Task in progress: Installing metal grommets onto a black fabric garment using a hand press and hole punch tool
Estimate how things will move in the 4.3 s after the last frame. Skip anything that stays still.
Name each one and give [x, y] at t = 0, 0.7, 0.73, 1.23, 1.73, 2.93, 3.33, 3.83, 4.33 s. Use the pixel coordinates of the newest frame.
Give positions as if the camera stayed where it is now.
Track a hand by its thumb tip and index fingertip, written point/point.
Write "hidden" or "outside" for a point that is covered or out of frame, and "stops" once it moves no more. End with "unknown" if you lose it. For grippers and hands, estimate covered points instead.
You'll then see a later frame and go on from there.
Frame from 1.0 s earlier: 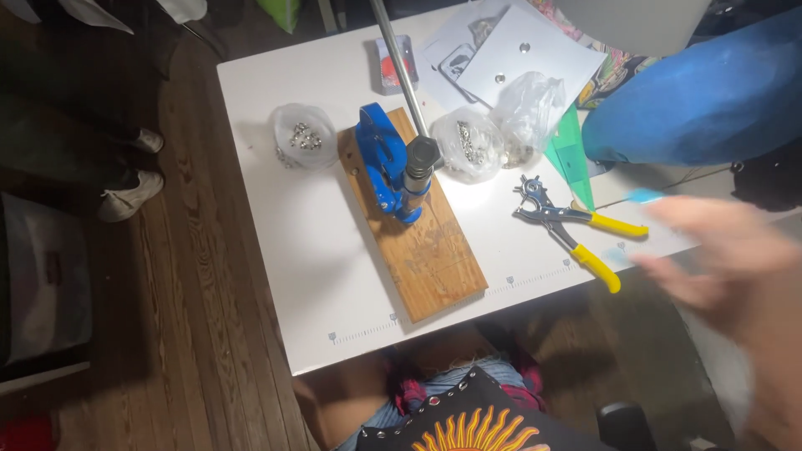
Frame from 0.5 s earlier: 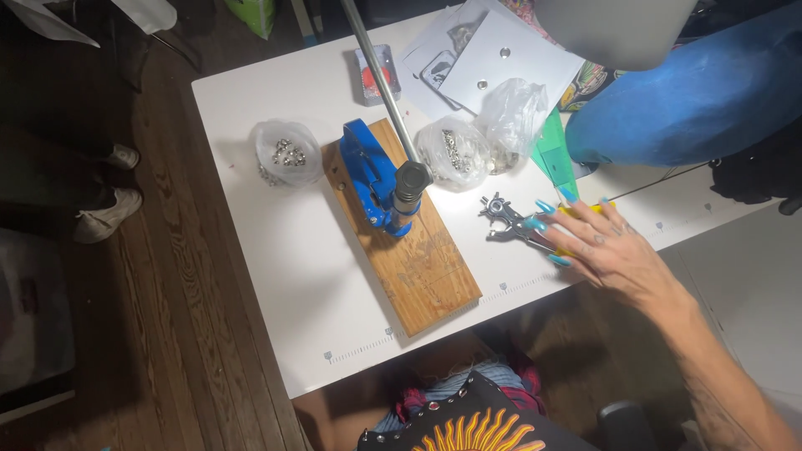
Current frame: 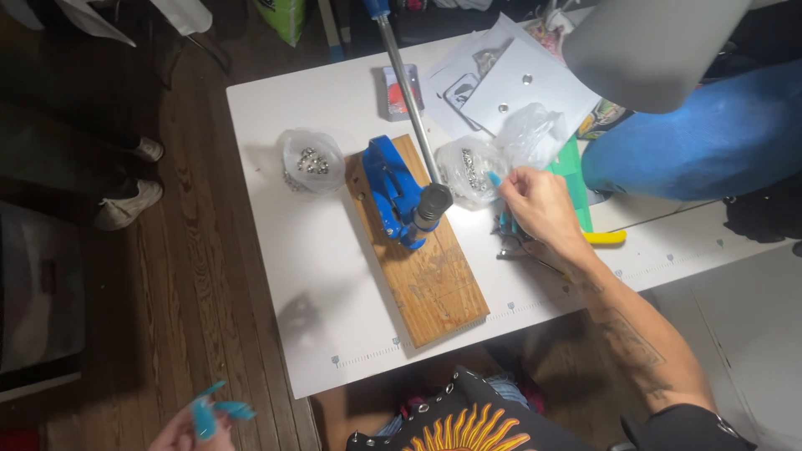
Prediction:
small clear plastic bag of grommets: [471, 172] [513, 251] [513, 259] [535, 292] [532, 212] [457, 299] hidden hidden hidden
crumpled clear plastic bag of metal pieces: [531, 139] [531, 139] [531, 139] [531, 139] [530, 151] [520, 332] outside [211, 422] [336, 280]
round open plastic bag of grommets: [311, 162] [311, 162] [311, 162] [311, 162] [311, 162] [311, 162] [311, 162] [283, 199] [278, 278]
left hand: [197, 395]/[219, 387] [547, 283]/[451, 213] [557, 281]/[479, 229] [498, 296]/[500, 292] [477, 237]/[484, 221] [463, 271]/[513, 292] [252, 440]/[297, 442] [252, 395]/[270, 389] [344, 295]/[337, 273]
right hand: [507, 184]/[510, 203] [587, 221]/[569, 210] [586, 238]/[568, 230] [579, 282]/[590, 279] [538, 162]/[550, 161] [779, 250]/outside [325, 220]/[292, 192] [289, 207]/[276, 199] [272, 323]/[256, 296]

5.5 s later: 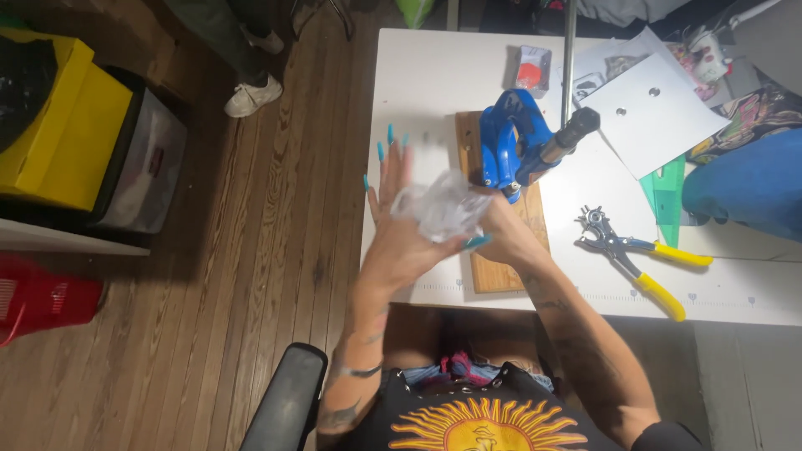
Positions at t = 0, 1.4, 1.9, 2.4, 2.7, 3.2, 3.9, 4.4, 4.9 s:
crumpled clear plastic bag of metal pieces: [441, 207] [530, 274] [581, 321] [567, 271] [643, 220] [655, 166] [691, 143] [653, 150] [653, 150]
yellow-handled hole punch pliers: [624, 252] [624, 252] [624, 252] [624, 252] [624, 252] [624, 252] [624, 252] [624, 252] [669, 193]
left hand: [475, 242]/[424, 149] [500, 309]/[488, 309] [565, 338]/[547, 338] [600, 279]/[603, 261] [654, 240]/[668, 207] [649, 180]/[647, 173] [677, 135]/[699, 103] [645, 214]/[683, 179] [368, 314]/[358, 303]
right hand: [446, 239]/[446, 214] [534, 313]/[536, 307] [617, 318]/[624, 308] [651, 295]/[649, 290] [695, 232]/[688, 229] [709, 140]/[704, 147] [731, 129]/[757, 113] [636, 282]/[677, 236] [662, 196]/[693, 185]

